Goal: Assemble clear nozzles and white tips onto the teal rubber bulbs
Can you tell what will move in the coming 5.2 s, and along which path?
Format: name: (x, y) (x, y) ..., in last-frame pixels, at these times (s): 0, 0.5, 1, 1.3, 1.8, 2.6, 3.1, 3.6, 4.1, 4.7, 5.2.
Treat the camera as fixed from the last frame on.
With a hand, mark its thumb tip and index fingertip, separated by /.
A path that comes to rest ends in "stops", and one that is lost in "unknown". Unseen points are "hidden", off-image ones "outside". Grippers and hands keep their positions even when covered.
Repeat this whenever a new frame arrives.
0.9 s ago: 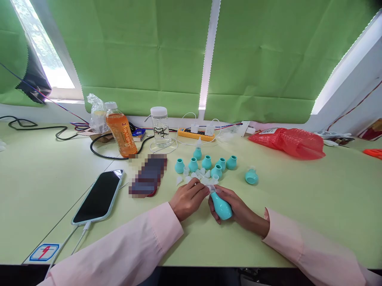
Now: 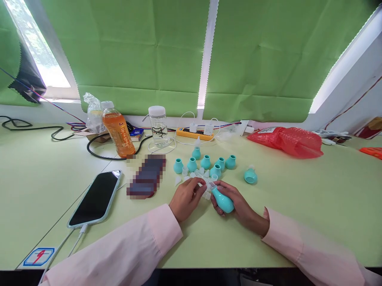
teal rubber bulb: (224, 203) (224, 203) (225, 205) (227, 201) (222, 199) (220, 206) (236, 192) (235, 175) (229, 175) stops
teal rubber bulb: (196, 153) (196, 153) (196, 153) (196, 153) (196, 153) (196, 153) (196, 153) (196, 153) (196, 153) (198, 152) (222, 193)
clear plastic nozzle: (211, 187) (211, 187) (212, 189) (215, 186) (209, 192) (205, 204) (202, 193) (206, 188) hidden hidden hidden
clear plastic nozzle: (198, 145) (198, 145) (198, 145) (198, 145) (198, 145) (198, 145) (198, 145) (198, 145) (198, 145) (200, 143) (219, 177)
white silicone tip: (198, 141) (198, 141) (198, 141) (198, 141) (198, 141) (198, 141) (198, 141) (198, 141) (198, 141) (202, 138) (218, 171)
left hand: (206, 188)/(206, 188) (206, 190)/(207, 186) (207, 190)/(210, 190) (195, 175)/(196, 174) (196, 178)/(200, 176) (210, 193)/(201, 210) (207, 184)/(201, 201) (203, 198)/(209, 193) (203, 198)/(209, 191) (206, 201)/(209, 192) (195, 186)/(198, 191)
right hand: (218, 186)/(213, 189) (218, 186)/(214, 190) (217, 187)/(214, 190) (220, 186)/(218, 186) (210, 204)/(213, 196) (209, 215)/(218, 202) (231, 192)/(229, 184) (230, 174)/(235, 169) (224, 167)/(225, 162) (196, 153)/(197, 140) (222, 195)/(209, 183)

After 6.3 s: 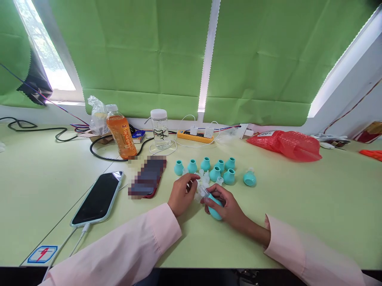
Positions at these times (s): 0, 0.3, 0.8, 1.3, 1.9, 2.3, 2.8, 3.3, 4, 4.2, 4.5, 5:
teal rubber bulb: (215, 209) (217, 207) (219, 207) (218, 206) (219, 207) (219, 209) (217, 214) (208, 218) (215, 209) (213, 210) (216, 215) (241, 175)
clear plastic nozzle: (204, 193) (209, 191) (211, 192) (209, 190) (210, 190) (210, 193) (205, 199) (201, 201) (201, 204) (199, 200) (196, 196) (204, 212)
left hand: (196, 182)/(201, 180) (205, 192)/(209, 188) (206, 192)/(207, 193) (201, 189)/(203, 190) (208, 193)/(211, 186) (205, 190)/(208, 189) (185, 166)/(187, 165) (193, 181)/(201, 182) (210, 198)/(199, 208) (208, 192)/(194, 205) (205, 182)/(194, 198) (219, 230)/(206, 218)
right hand: (205, 200)/(207, 196) (208, 193)/(211, 194) (208, 196)/(215, 195) (208, 195)/(213, 193) (210, 192)/(214, 194) (209, 194)/(213, 195) (206, 206)/(209, 203) (205, 207)/(197, 199) (201, 213)/(205, 208) (202, 214)/(207, 207) (206, 220)/(209, 212) (238, 170)/(237, 170)

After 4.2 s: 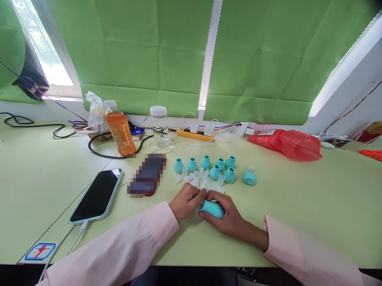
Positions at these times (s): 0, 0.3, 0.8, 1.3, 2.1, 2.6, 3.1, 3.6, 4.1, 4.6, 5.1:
teal rubber bulb: (213, 209) (216, 214) (242, 174) (249, 173) (241, 171) stops
clear plastic nozzle: (199, 199) (195, 195) (204, 211) (201, 192) (203, 195) (206, 208) (201, 203) (201, 205) (204, 202) stops
left hand: (208, 191)/(194, 203) (205, 180)/(194, 196) (219, 228)/(205, 216) (206, 199)/(203, 190) (199, 199)/(206, 193) (199, 212)/(208, 209) (190, 189)/(195, 185) (192, 190)/(194, 190) (201, 200)/(202, 199) (200, 201)/(208, 196) (196, 205)/(207, 196)
right hand: (201, 212)/(207, 206) (206, 218)/(209, 211) (239, 169)/(237, 169) (248, 170)/(247, 167) (233, 182)/(233, 174) (208, 213)/(205, 207) (204, 208)/(200, 202) (202, 209)/(201, 204) (203, 208)/(201, 201) stops

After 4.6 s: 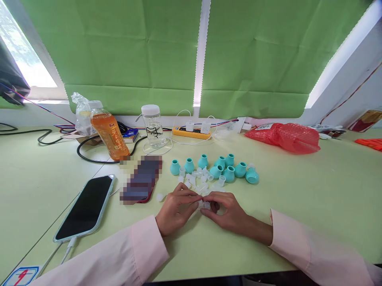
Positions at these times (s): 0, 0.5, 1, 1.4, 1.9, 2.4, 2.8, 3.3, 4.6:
teal rubber bulb: (216, 172) (216, 172) (216, 172) (216, 172) (216, 172) (216, 172) (223, 173) (221, 201) (218, 209)
clear plastic nozzle: (204, 205) (204, 205) (204, 205) (205, 206) (203, 208) (201, 205) (199, 199) (202, 203) (200, 206)
right hand: (203, 213)/(201, 204) (203, 212)/(202, 204) (203, 212)/(202, 204) (203, 211)/(201, 205) (206, 214)/(200, 204) (214, 211)/(212, 191) (218, 174)/(219, 167) (217, 208)/(218, 197) (206, 216)/(209, 205)

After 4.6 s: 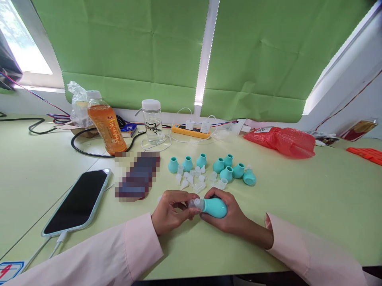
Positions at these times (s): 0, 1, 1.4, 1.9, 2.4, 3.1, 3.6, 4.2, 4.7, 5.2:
teal rubber bulb: (215, 208) (178, 208) (178, 214) (198, 241) (191, 220) (187, 214) hidden hidden (191, 208) (262, 144)
clear plastic nozzle: (197, 205) (187, 189) (189, 194) (211, 253) (201, 213) (196, 207) (198, 214) (196, 212) (201, 198) (275, 141)
white silicone tip: hidden hidden hidden hidden hidden (203, 203) (203, 211) (200, 208) (207, 192) (282, 138)
left hand: (201, 210)/(202, 204) (191, 188)/(196, 191) (197, 200)/(195, 196) (213, 257)/(218, 236) (201, 221)/(202, 210) (199, 212)/(199, 202) (199, 217)/(199, 207) (199, 216)/(199, 206) (197, 214)/(201, 193) (195, 215)/(198, 214)
right hand: (203, 215)/(207, 204) (210, 209)/(206, 191) (209, 191)/(199, 177) (189, 198)/(177, 190) (193, 188)/(186, 187) (206, 211)/(201, 201) (207, 216)/(209, 219) (202, 216)/(199, 209) (210, 191)/(209, 188) (292, 135)/(284, 131)

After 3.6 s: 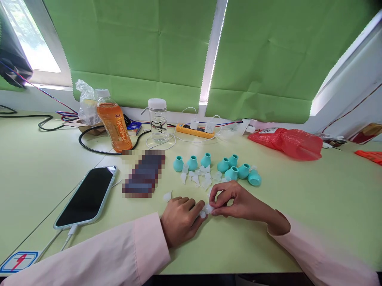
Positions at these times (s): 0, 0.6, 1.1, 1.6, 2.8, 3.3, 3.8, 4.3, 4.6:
teal rubber bulb: hidden hidden (197, 206) (270, 144) (249, 159) stops
teal rubber bulb: (254, 179) (254, 179) (254, 179) (254, 179) (254, 179) (254, 179) (278, 158) (216, 216) (217, 211)
clear plastic nozzle: (204, 212) (202, 210) (208, 196) (285, 141) (255, 150) stops
clear plastic nozzle: (254, 170) (254, 170) (254, 170) (254, 170) (254, 170) (269, 159) (285, 146) (204, 214) (201, 206)
white silicone tip: (209, 209) (206, 206) (214, 191) (292, 138) (258, 146) stops
white silicone tip: hidden hidden hidden hidden hidden hidden (289, 140) (193, 215) (193, 204)
left hand: (205, 215)/(205, 206) (205, 214)/(205, 204) (204, 212)/(208, 191) (201, 213)/(204, 212) (199, 215)/(203, 214) (200, 214)/(203, 214) (200, 214)/(203, 212) (201, 219)/(195, 209) (193, 187)/(190, 215)
right hand: (214, 214)/(215, 218) (209, 214)/(205, 207) (218, 189)/(216, 187) (302, 136)/(292, 132) unknown

